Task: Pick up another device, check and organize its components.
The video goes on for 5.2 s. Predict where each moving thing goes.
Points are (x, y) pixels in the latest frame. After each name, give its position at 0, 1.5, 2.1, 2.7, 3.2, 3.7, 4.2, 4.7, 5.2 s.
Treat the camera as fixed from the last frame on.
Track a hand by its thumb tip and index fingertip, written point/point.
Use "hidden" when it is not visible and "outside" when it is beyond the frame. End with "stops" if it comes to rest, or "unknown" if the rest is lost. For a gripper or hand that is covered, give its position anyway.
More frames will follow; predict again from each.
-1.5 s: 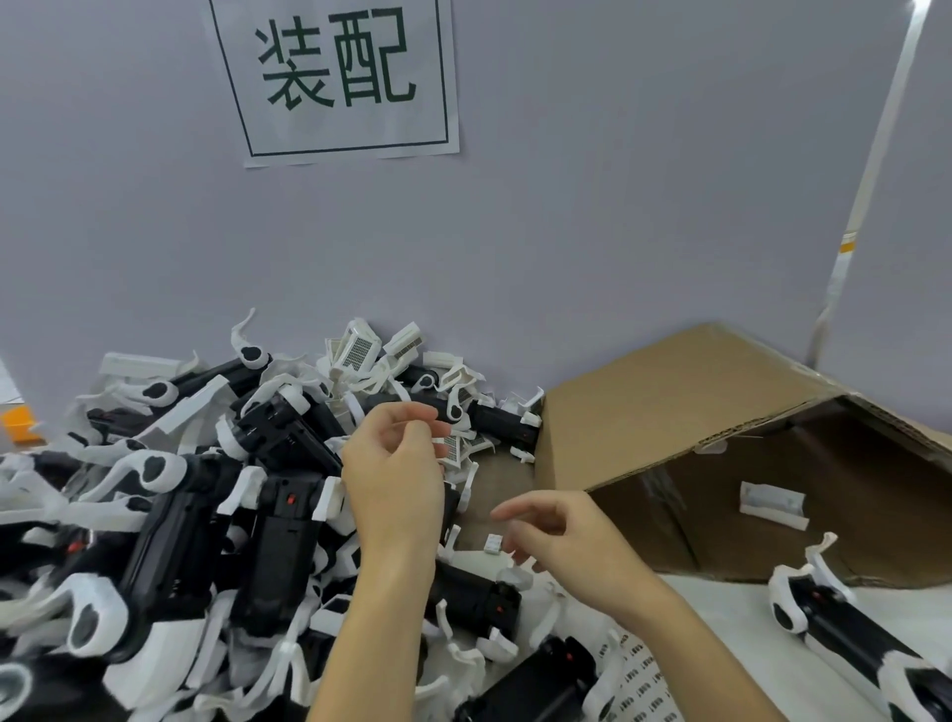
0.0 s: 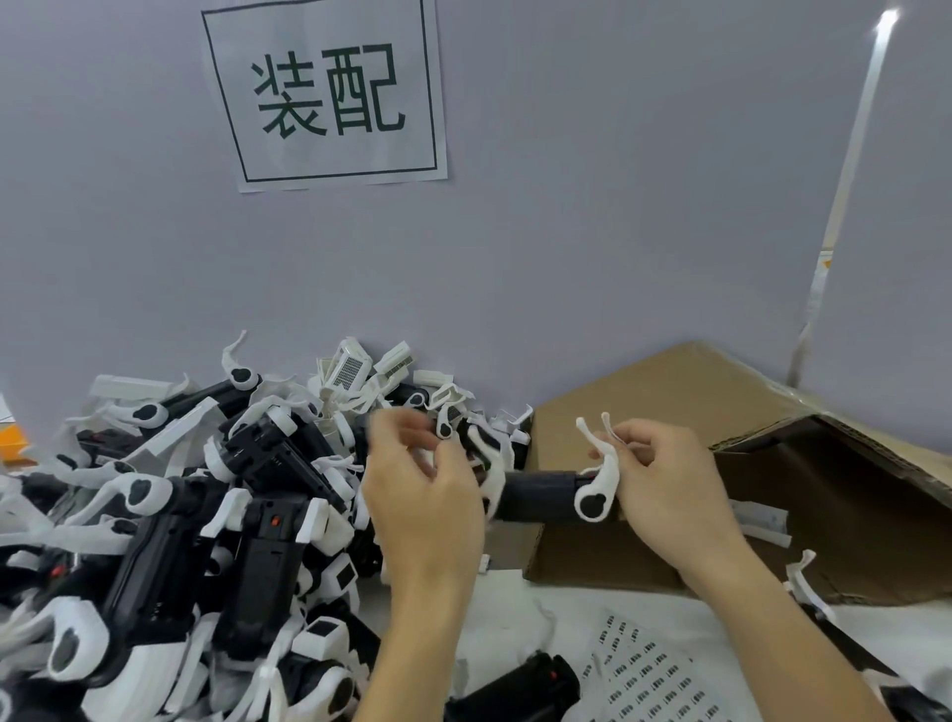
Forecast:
black and white robot dog toy: (535, 496) (498, 454) (492, 456) (533, 464) (546, 466) (525, 449) (443, 476) (462, 442) (467, 447)
left hand: (441, 441)/(451, 429) (501, 433)/(514, 444) (493, 428)/(517, 445) (534, 486)/(573, 469) (544, 487)/(586, 443) (527, 467)/(539, 446) (449, 431)/(465, 436) (437, 434)/(494, 424) (444, 432)/(503, 433)
right hand: (594, 433)/(593, 470) (469, 503)/(476, 472) (469, 510)/(481, 489) (508, 455)/(551, 390) (524, 446)/(562, 408) (532, 428)/(545, 404) (564, 460)/(538, 444) (474, 484)/(462, 454) (484, 503)/(462, 464)

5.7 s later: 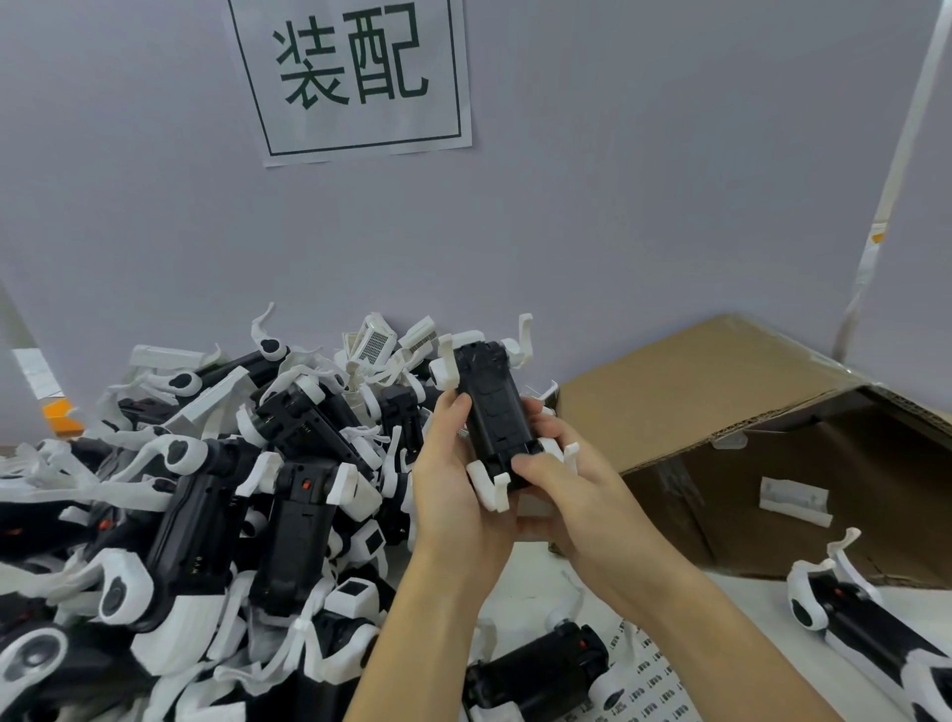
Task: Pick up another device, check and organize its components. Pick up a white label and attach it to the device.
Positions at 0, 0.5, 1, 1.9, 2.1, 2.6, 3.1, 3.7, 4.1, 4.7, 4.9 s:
black and white robot dog toy: (494, 409) (498, 411) (499, 412) (473, 411) (476, 422) (493, 432) (471, 450) (469, 446) (469, 445) (511, 439) (514, 439)
white cover with barcode-like label: hidden hidden hidden hidden hidden hidden hidden hidden (529, 328) (541, 413) (537, 430)
left hand: (478, 400)/(520, 385) (480, 402)/(521, 386) (485, 400)/(524, 386) (485, 416)/(493, 394) (516, 412)/(505, 418) (485, 406)/(511, 420) (445, 411)/(474, 427) (438, 419)/(466, 429) (442, 421)/(474, 434) (489, 418)/(511, 408) (496, 419)/(527, 401)
right hand: (510, 455)/(496, 409) (513, 464)/(495, 418) (513, 455)/(500, 411) (556, 420)/(554, 385) (541, 431)/(548, 384) (526, 445)/(506, 469) (540, 382)/(525, 382) (553, 407)/(551, 410) (531, 331)/(515, 307) (535, 406)/(536, 393) (525, 411)/(533, 424)

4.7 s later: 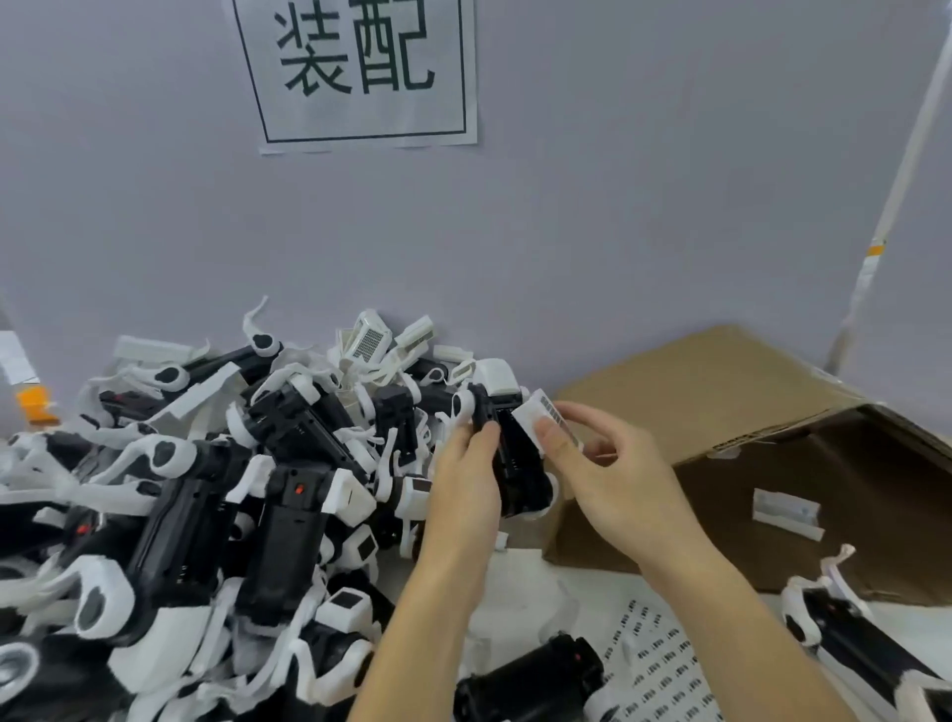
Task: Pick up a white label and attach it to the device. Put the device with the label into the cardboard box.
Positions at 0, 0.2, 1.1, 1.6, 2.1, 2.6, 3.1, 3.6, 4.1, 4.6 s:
black and white robot dog toy: (510, 447) (514, 447) (535, 440) (540, 447) (539, 441) (538, 434) (533, 440) (535, 438) (531, 440) (817, 309)
white cover with barcode-like label: (544, 423) (539, 439) (537, 434) (542, 450) (540, 444) (536, 428) (533, 440) (535, 434) (541, 448) hidden
left hand: (489, 424)/(511, 414) (496, 426)/(529, 409) (513, 402)/(546, 407) (520, 402)/(556, 413) (516, 405)/(552, 411) (540, 437)/(551, 419) (515, 406)/(551, 422) (535, 448)/(546, 423) (524, 411)/(573, 439) (451, 393)/(479, 372)
right hand: (539, 415)/(540, 402) (528, 420)/(535, 433) (550, 400)/(512, 435) (550, 400)/(511, 422) (553, 398)/(515, 407) (544, 423)/(517, 406) (544, 406)/(515, 419) (549, 407)/(518, 416) (511, 463)/(514, 457) (781, 311)/(747, 314)

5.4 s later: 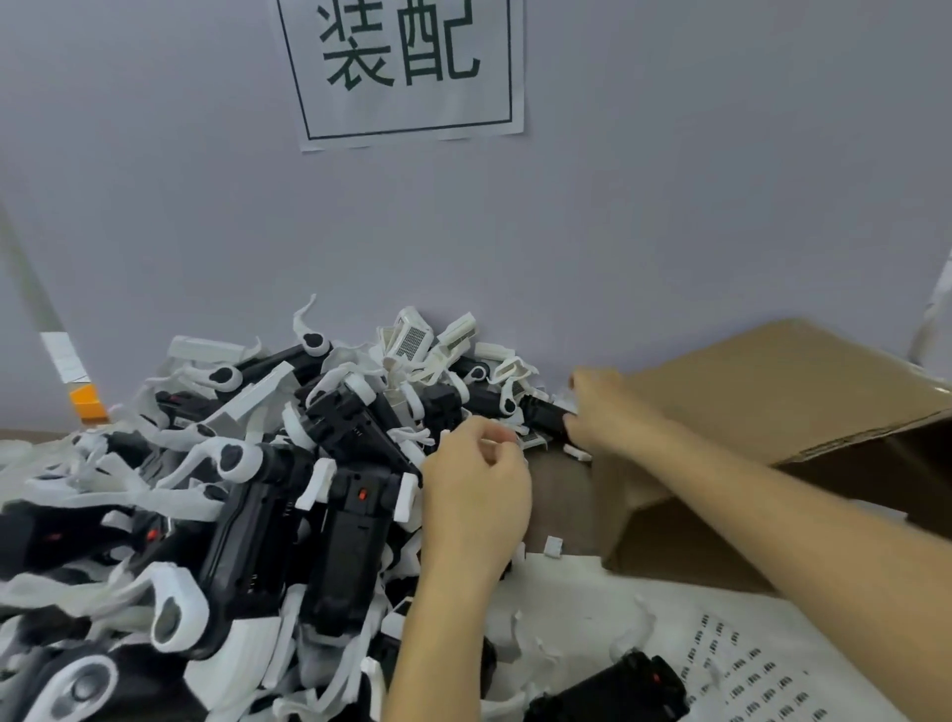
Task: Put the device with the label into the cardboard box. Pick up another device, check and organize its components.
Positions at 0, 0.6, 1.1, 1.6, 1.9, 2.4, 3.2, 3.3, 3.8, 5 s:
black and white robot dog toy: (546, 418) (553, 411) (549, 406) (565, 447) (578, 438) (662, 427) (599, 425) (559, 406) (573, 406) (663, 427)
left hand: (495, 446)/(524, 441) (493, 447)/(519, 437) (526, 422)/(546, 466) (595, 391)/(614, 430) (621, 407)/(618, 434) (665, 463)/(667, 415) (629, 437)/(630, 424) (585, 411)/(594, 409) (560, 402)/(592, 405) (637, 472)/(679, 440)
right hand: (574, 419)/(574, 401) (585, 381)/(583, 386) (627, 393)/(615, 415) (627, 457)/(589, 480) (654, 401)/(629, 397) (640, 385)/(661, 399) (618, 401)/(645, 363) (589, 441)/(602, 397) (549, 465)/(599, 440) (628, 406)/(678, 389)

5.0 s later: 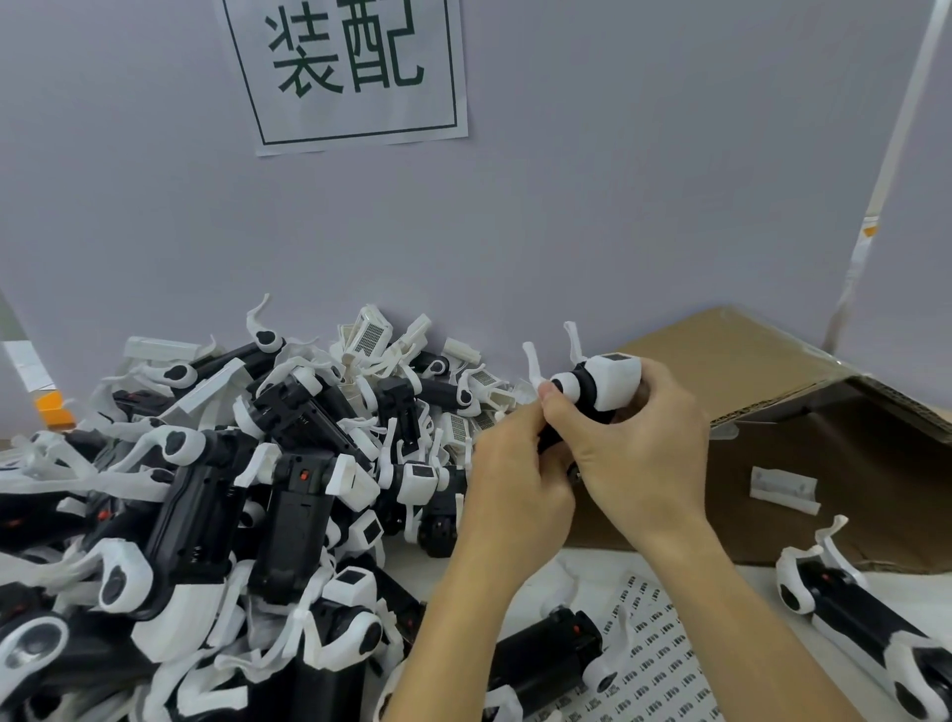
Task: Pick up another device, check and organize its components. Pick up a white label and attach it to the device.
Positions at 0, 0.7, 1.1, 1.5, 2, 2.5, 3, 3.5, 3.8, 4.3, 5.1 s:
black and white robot dog toy: (577, 405) (462, 414) (475, 405) (476, 402) (481, 403) (487, 399) (480, 400) (469, 408) (472, 414) (438, 408) (446, 413)
left hand: (551, 445)/(590, 415) (480, 379)/(499, 393) (444, 389)/(500, 381) (447, 377)/(512, 391) (452, 381)/(500, 394) (455, 377)/(498, 388) (453, 376)/(502, 390) (504, 381)/(497, 402) (491, 398)/(501, 420) (458, 389)/(447, 408) (464, 395)/(453, 405)
right hand: (542, 386)/(588, 370) (608, 381)/(589, 369) (503, 448)/(504, 415) (484, 451)/(492, 419) (490, 456)/(479, 410) (497, 452)/(480, 403) (491, 448)/(482, 409) (519, 408)/(501, 386) (506, 428)/(490, 409) (511, 404)/(507, 391) (516, 387)/(511, 381)

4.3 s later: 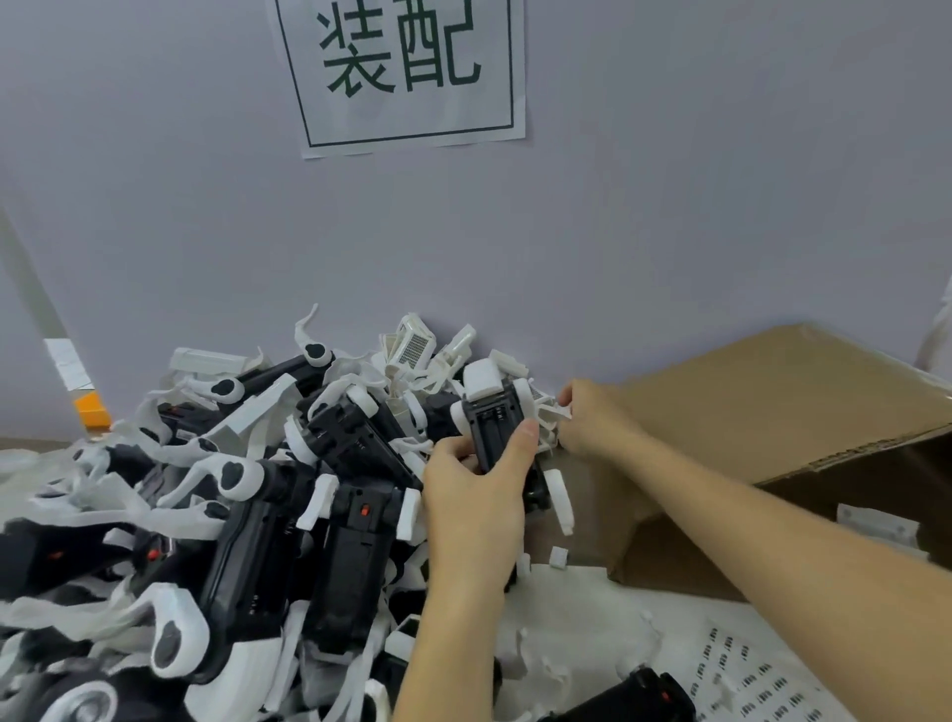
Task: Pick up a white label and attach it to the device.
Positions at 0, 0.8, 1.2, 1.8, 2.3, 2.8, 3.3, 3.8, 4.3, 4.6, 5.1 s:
black and white robot dog toy: (503, 435) (511, 441) (521, 443) (594, 446) (612, 451) (605, 456) (618, 441) (612, 442) (642, 452) stops
white cover with barcode-like label: hidden (544, 383) (623, 443) (674, 428) (651, 451) (643, 471) (652, 454) (614, 444) (644, 460) (653, 462) (649, 451)
white cover with barcode-like label: hidden hidden (569, 463) (618, 624) stops
left hand: (528, 415)/(510, 434) (534, 422)/(517, 431) (546, 417)/(518, 425) (616, 440)/(582, 427) (644, 453)/(604, 429) (625, 462)/(596, 436) (594, 421)/(627, 416) (607, 417)/(632, 421) (625, 415)/(656, 429) (634, 412)/(664, 445) (621, 420)/(662, 449)
right hand: (566, 424)/(560, 410) (570, 406)/(564, 399) (649, 432)/(635, 435) (696, 421)/(692, 412) (650, 467)/(635, 409) (657, 516)/(615, 420) (627, 430)/(637, 445) (622, 453)/(604, 429) (664, 419)/(612, 415) (678, 408)/(627, 432) (676, 407)/(630, 427)

